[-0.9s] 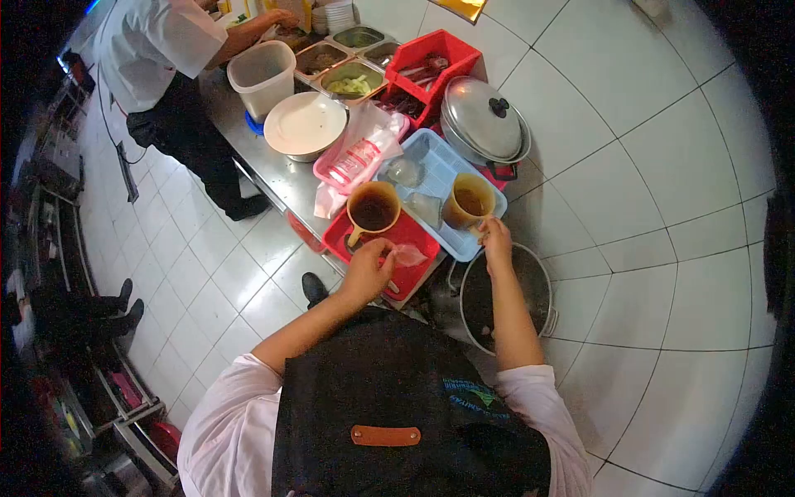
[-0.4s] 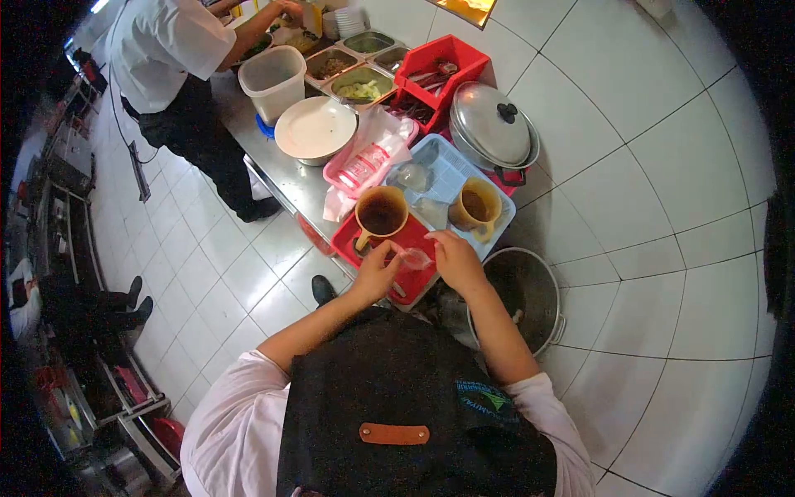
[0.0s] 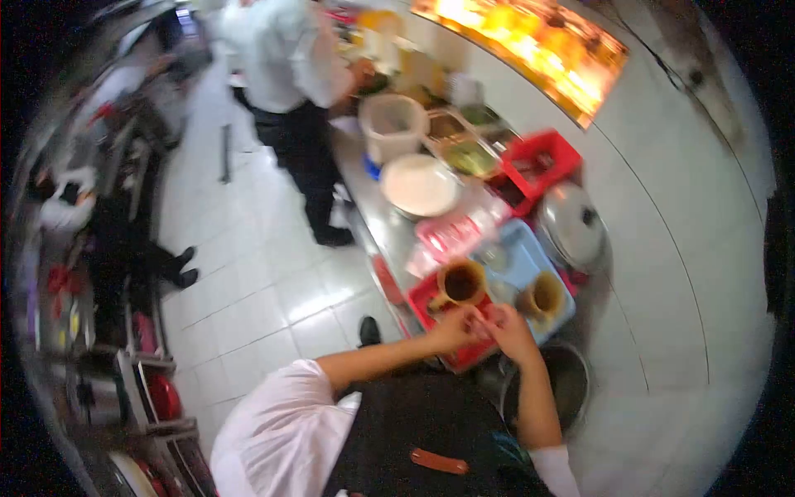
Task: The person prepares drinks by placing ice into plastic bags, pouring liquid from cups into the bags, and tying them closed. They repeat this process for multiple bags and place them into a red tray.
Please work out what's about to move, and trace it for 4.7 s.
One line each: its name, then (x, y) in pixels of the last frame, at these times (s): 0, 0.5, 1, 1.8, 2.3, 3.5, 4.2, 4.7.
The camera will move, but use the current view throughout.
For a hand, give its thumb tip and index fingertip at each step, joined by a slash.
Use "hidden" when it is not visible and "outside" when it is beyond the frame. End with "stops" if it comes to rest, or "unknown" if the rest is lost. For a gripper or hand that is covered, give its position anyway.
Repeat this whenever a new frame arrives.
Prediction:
small clear plastic bag: (482, 326) (497, 332) (506, 341) (526, 297) (520, 294) (522, 308) (480, 353) (488, 341)
left hand: (480, 340)/(481, 322) (472, 334)/(482, 324) (490, 331)/(490, 326) (522, 309)/(525, 309) (517, 279)/(521, 274) (524, 304)/(527, 298) (488, 361)/(484, 333) (478, 348)/(483, 333)
right hand: (490, 321)/(490, 310) (503, 331)/(506, 327) (501, 343)/(509, 339) (541, 282)/(539, 288) (542, 297)/(553, 268) (528, 314)/(531, 309) (482, 332)/(485, 330) (485, 337)/(491, 331)

